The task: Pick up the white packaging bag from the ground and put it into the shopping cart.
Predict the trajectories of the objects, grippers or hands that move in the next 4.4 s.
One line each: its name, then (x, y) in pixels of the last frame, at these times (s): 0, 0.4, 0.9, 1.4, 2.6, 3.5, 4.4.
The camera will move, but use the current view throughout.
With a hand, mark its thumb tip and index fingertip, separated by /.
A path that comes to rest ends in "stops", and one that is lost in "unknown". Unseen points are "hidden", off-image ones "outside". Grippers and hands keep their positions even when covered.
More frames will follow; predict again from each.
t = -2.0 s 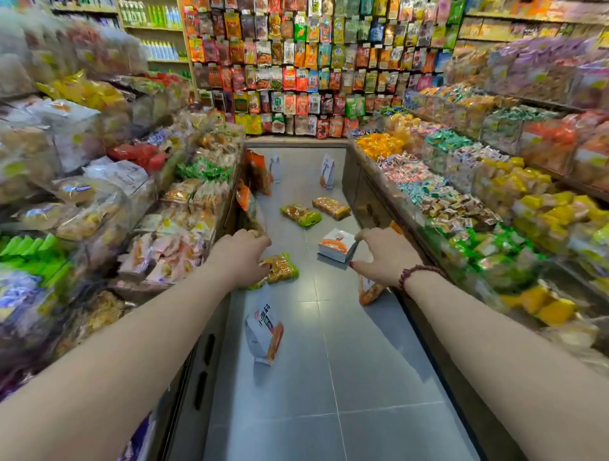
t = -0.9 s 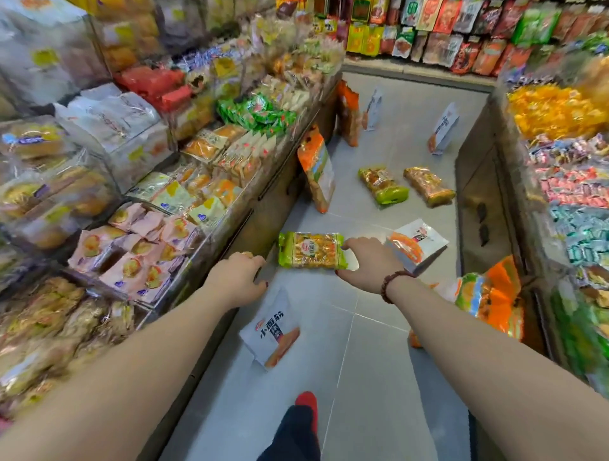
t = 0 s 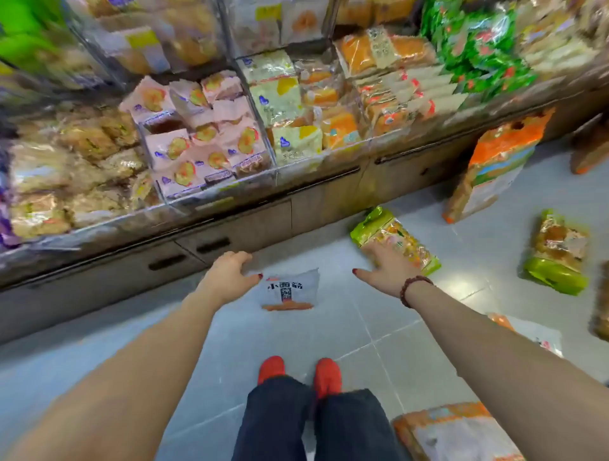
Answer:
white snack bag: (290, 290) (290, 290) (284, 290) (285, 286) outside hidden hidden
left hand: (259, 277)/(248, 258) (255, 319)/(240, 307) (261, 296)/(256, 296) (257, 288)/(249, 300) unknown
right hand: (353, 269)/(362, 248) (327, 296)/(335, 284) (305, 294)/(308, 290) (308, 282)/(318, 291) outside unknown

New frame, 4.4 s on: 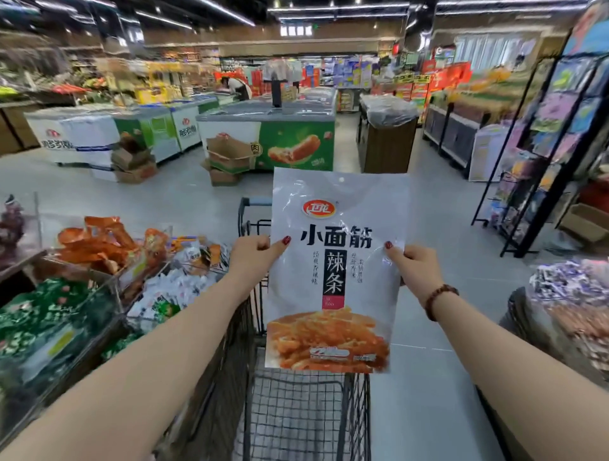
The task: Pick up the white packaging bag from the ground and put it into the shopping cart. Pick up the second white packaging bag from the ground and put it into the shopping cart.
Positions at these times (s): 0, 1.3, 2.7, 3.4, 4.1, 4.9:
white snack bag: (335, 271) (281, 268) (280, 306) (271, 304) hidden hidden
left hand: (288, 235)/(260, 253) (259, 273)/(249, 283) (266, 310)/(257, 316) (434, 336)/(435, 317) unknown
right hand: (385, 243)/(400, 263) (318, 276)/(325, 285) (322, 285)/(327, 287) (502, 382)/(522, 371) unknown

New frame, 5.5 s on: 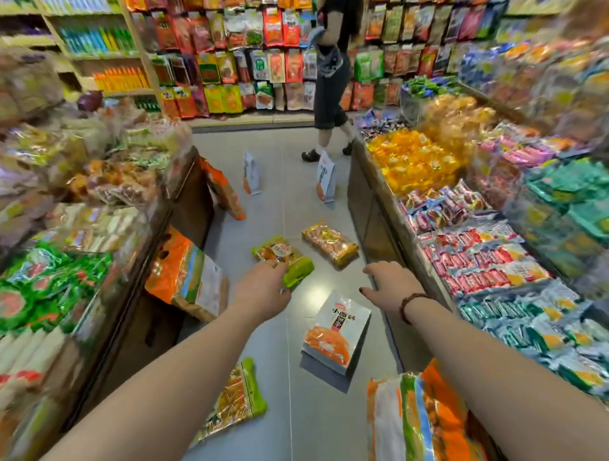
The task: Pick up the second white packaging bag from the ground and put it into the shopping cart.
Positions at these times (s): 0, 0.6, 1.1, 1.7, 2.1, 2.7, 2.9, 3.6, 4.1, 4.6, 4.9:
white snack bag: (337, 330) (337, 330) (337, 330) (337, 337) (338, 341) (346, 280) (352, 234) (441, 112) (592, 157) hidden hidden
left hand: (290, 286)/(284, 268) (327, 219)/(326, 212) (331, 256)/(326, 252) (328, 308)/(323, 305) (323, 313)/(319, 316) (327, 256)/(322, 261) (331, 210)/(326, 213) (401, 83)/(393, 91) (543, 106)/(521, 121) outside unknown
right hand: (357, 287)/(362, 269) (373, 232)/(381, 228) (376, 266)/(383, 267) (360, 326)/(366, 332) (359, 331)/(362, 333) (370, 274)/(374, 277) (380, 228)/(386, 231) (482, 94)/(482, 109) outside unknown

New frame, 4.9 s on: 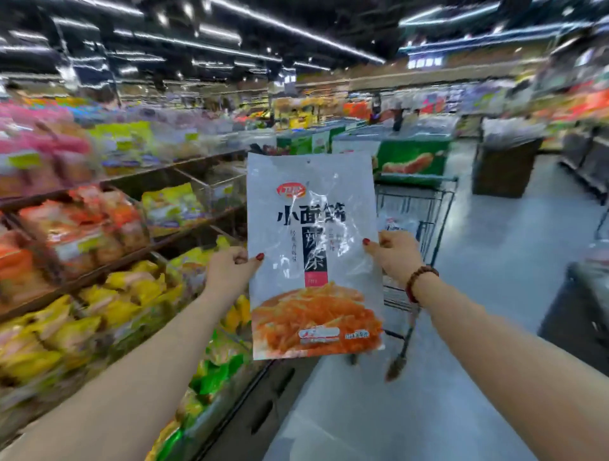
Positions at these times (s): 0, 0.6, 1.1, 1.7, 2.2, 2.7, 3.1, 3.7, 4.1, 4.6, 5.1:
white snack bag: (315, 257) (458, 233) (443, 206) (427, 199) (415, 214) (408, 238) (403, 248) (398, 261) (398, 261) (396, 266) (396, 266)
left hand: (263, 256)/(252, 271) (414, 212)/(403, 222) (410, 190)/(402, 195) (404, 187)/(397, 192) (395, 201)/(389, 203) (388, 221)/(387, 224) (384, 233)/(384, 236) (380, 243)/(378, 245) (384, 243)/(380, 244) (403, 209)/(400, 206) (463, 190)/(468, 183)
right hand: (365, 239)/(375, 258) (514, 220)/(530, 230) (481, 196)/(489, 200) (456, 190)/(465, 192) (438, 202)/(444, 203) (429, 224)/(432, 225) (422, 236)/(425, 237) (417, 247)/(420, 248) (417, 241)/(418, 242) (427, 217)/(433, 211) (482, 196)/(497, 189)

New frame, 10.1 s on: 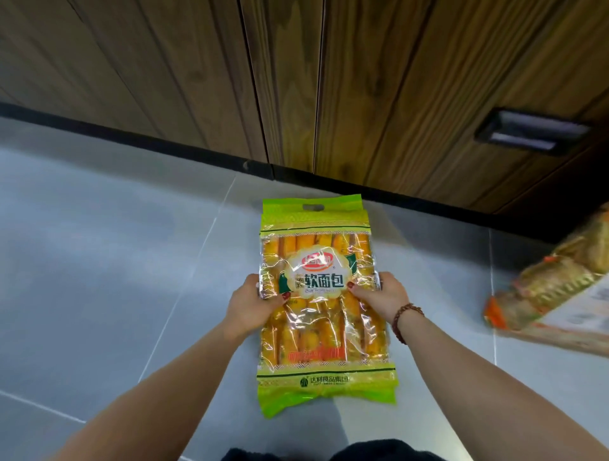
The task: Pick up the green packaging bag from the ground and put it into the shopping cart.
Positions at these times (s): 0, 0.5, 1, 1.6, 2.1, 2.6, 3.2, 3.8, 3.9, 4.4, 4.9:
green bag of soft bread: (322, 302) (311, 287) (103, 102) hidden hidden hidden hidden hidden hidden hidden hidden
left hand: (288, 293)/(270, 284) (252, 282)/(239, 264) unknown
right hand: (347, 287)/(363, 283) (342, 265)/(358, 260) unknown

